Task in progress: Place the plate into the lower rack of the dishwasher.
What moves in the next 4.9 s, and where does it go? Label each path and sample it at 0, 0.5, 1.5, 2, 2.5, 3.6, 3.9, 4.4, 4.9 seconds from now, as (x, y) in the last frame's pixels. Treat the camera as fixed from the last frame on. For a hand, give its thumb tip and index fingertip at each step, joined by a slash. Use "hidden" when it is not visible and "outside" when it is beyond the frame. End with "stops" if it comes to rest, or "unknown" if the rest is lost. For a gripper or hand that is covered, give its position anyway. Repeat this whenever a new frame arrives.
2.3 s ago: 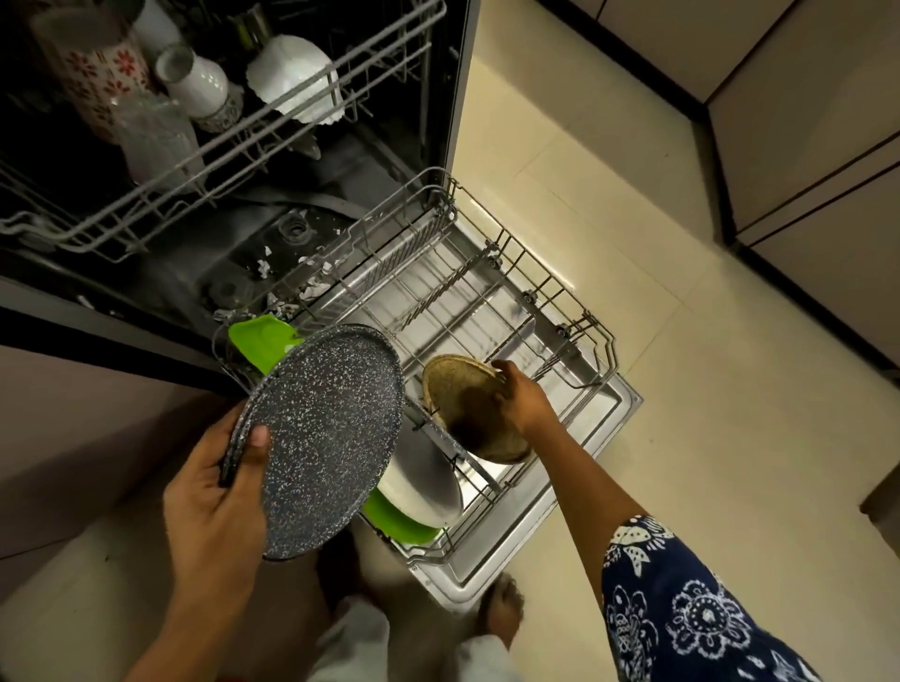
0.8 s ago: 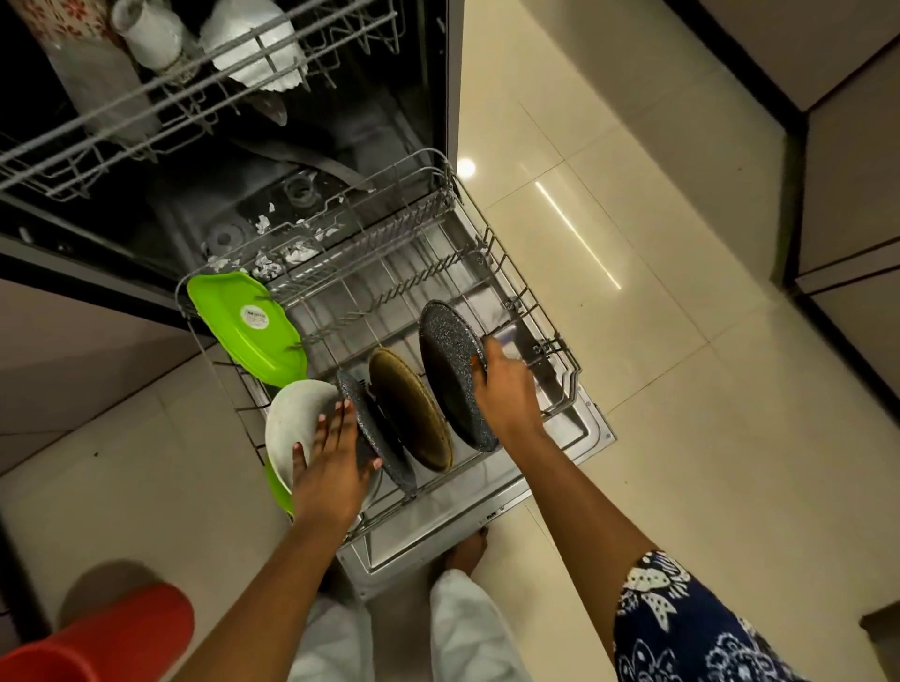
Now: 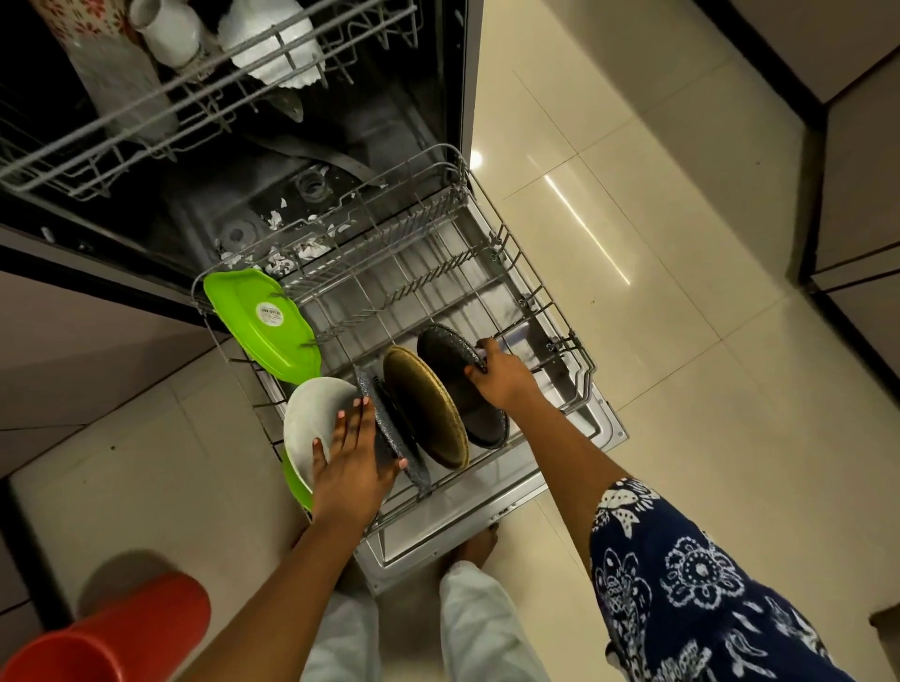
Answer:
left hand: (402, 449)/(359, 393) outside unknown
right hand: (469, 367)/(483, 346) outside unknown

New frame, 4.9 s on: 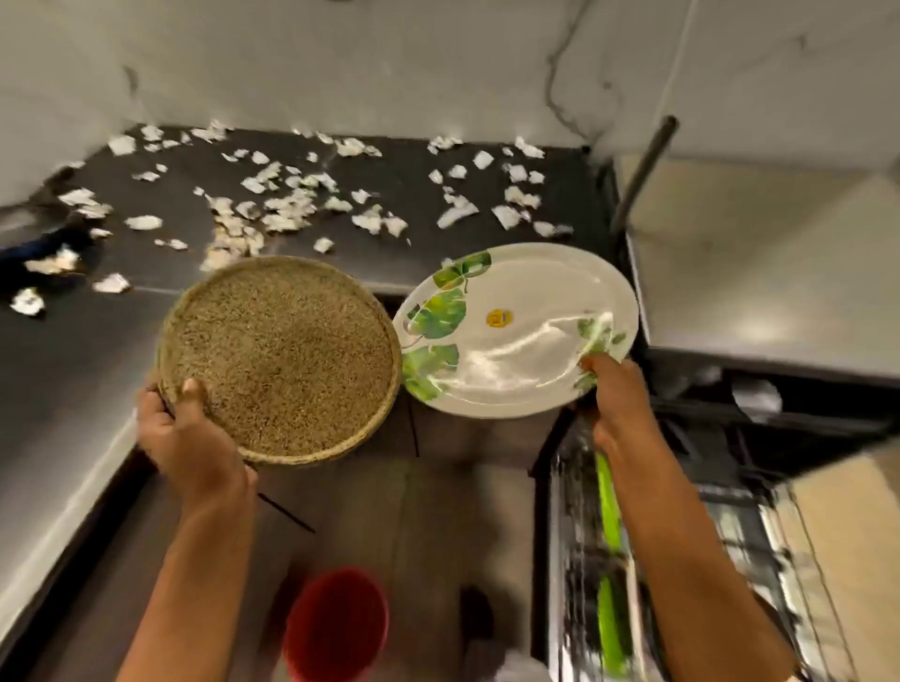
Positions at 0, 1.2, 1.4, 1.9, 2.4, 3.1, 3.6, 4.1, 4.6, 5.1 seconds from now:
tan speckled plate: (278, 360) (862, 603) (848, 576) (788, 558) (780, 566) (799, 574) (868, 640) outside (896, 665) (846, 650)
white leaf-print plate: (512, 329) outside (865, 552) (820, 521) (783, 512) (769, 519) (763, 510) stops
left hand: (190, 379)/(190, 367) (732, 571)/(732, 565) (736, 557)/(734, 549) (697, 548)/(702, 543) (693, 559)/(695, 551) (717, 565)/(702, 552) (754, 598)/(756, 594) (777, 681)/(759, 637) (757, 673)/(739, 622) (760, 678)/(733, 625)
right hand: (580, 361)/(576, 341) outside outside (890, 516)/(885, 516) (841, 502)/(836, 494) (823, 485)/(829, 473) (881, 625)/(852, 605) outside outside/(896, 647) (844, 648)/(837, 632)

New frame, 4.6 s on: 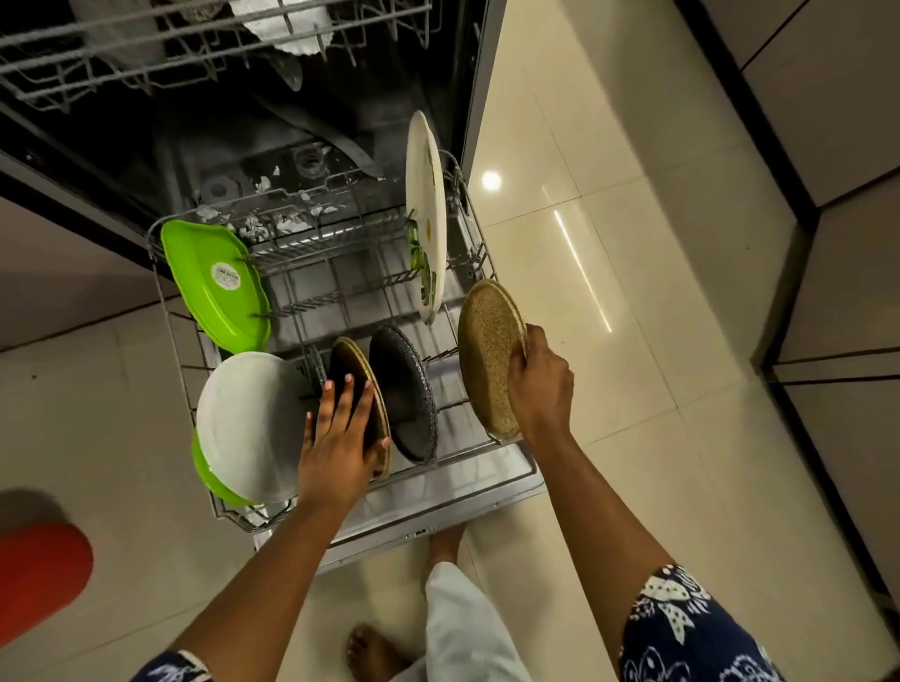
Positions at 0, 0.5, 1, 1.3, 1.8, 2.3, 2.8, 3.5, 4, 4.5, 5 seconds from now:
tan speckled plate: (492, 360) (468, 364) (480, 375) (479, 374) (449, 383) stops
left hand: (384, 434)/(365, 383) (388, 437)/(366, 388) (394, 434)/(368, 391) (382, 442)/(363, 380) outside unknown
right hand: (525, 345)/(525, 327) (489, 350)/(489, 334) (504, 363)/(513, 352) (486, 353)/(518, 318) outside unknown

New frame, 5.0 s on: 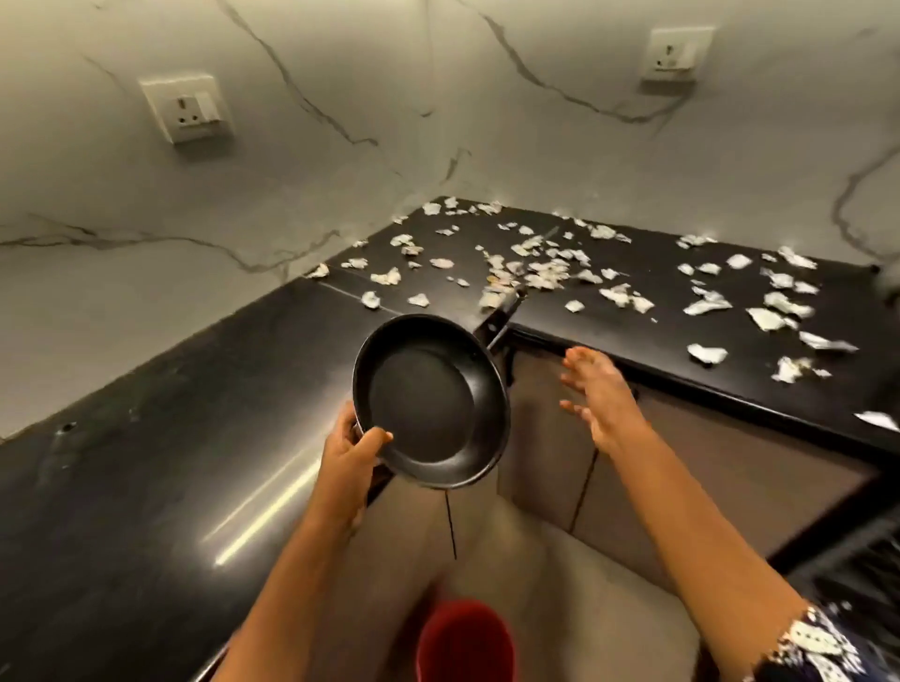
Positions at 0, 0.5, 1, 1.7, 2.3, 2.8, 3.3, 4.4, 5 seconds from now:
blue frying pan: (430, 401) (778, 638) outside outside outside outside outside outside outside
left hand: (388, 434)/(387, 398) (731, 680)/(750, 609) outside outside outside outside outside outside outside
right hand: (566, 349)/(563, 346) outside outside outside outside outside outside outside outside

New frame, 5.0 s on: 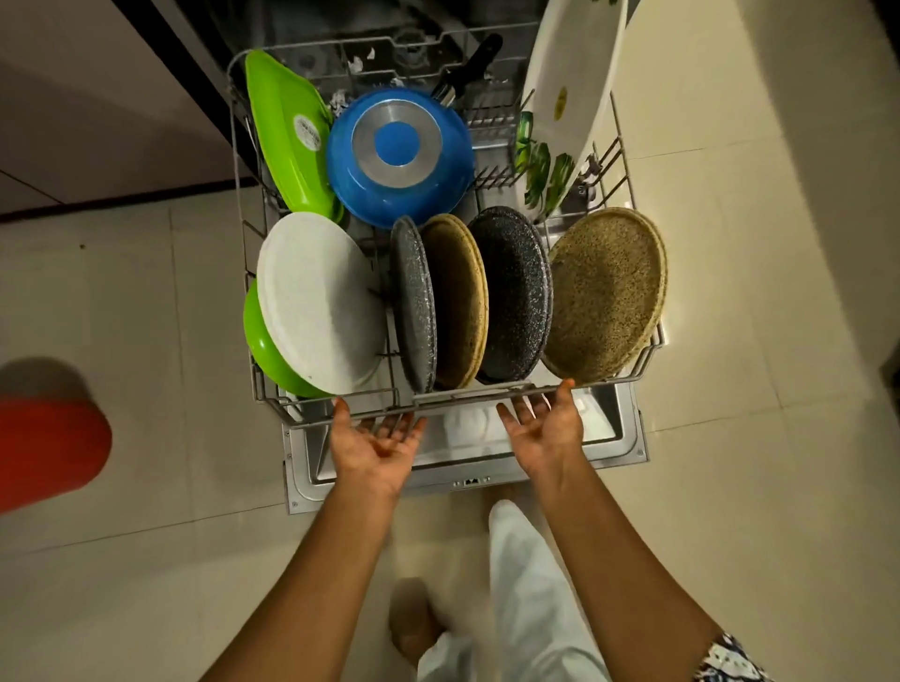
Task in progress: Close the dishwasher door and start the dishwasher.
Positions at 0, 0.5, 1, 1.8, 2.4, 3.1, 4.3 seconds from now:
lower dishwasher rack: (450, 225) (433, 101) outside outside outside hidden hidden
steel dishwasher door: (460, 302) (460, 302) (460, 302) (460, 302) (460, 302) (448, 314) outside
left hand: (353, 394)/(382, 411) (329, 268)/(379, 283) (296, 132)/(353, 160) (296, 12)/(337, 55) (389, 298)/(406, 299) (355, 497)/(391, 478) unknown
right hand: (563, 377)/(539, 376) (541, 263)/(520, 256) (509, 135)/(496, 135) (485, 33)/(467, 35) (529, 281)/(510, 280) (585, 464)/(545, 448) unknown

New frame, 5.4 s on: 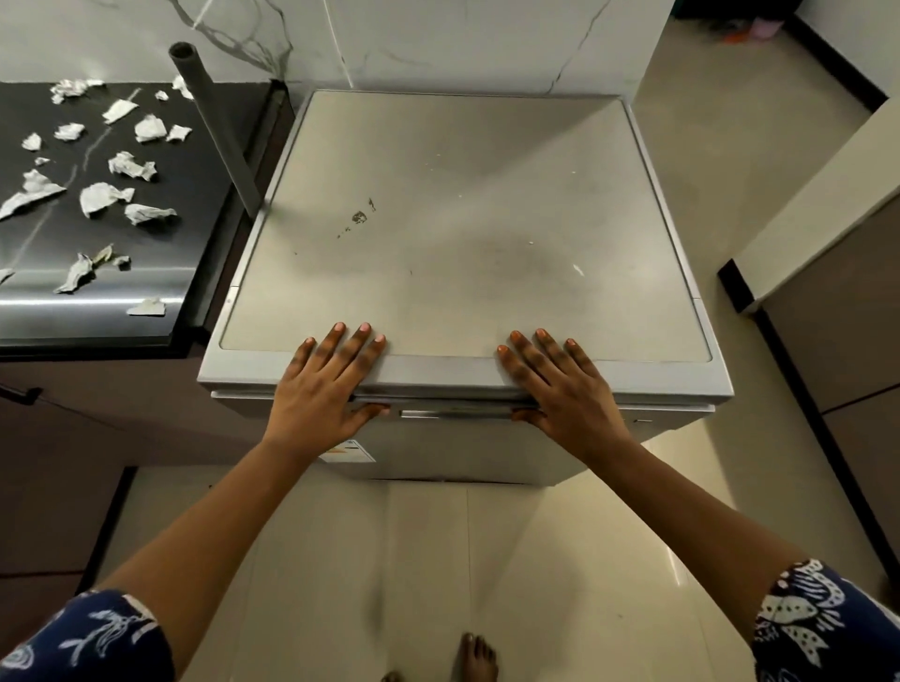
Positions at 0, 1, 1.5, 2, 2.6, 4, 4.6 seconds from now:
left hand: (388, 406)/(375, 337) (401, 400)/(377, 338) (302, 329)/(304, 305) outside outside (148, 357)/(137, 316) (154, 349)/(124, 315)
right hand: (516, 417)/(508, 346) (579, 412)/(572, 347) (422, 319)/(426, 301) outside outside (224, 360)/(246, 343) (226, 369)/(243, 358)

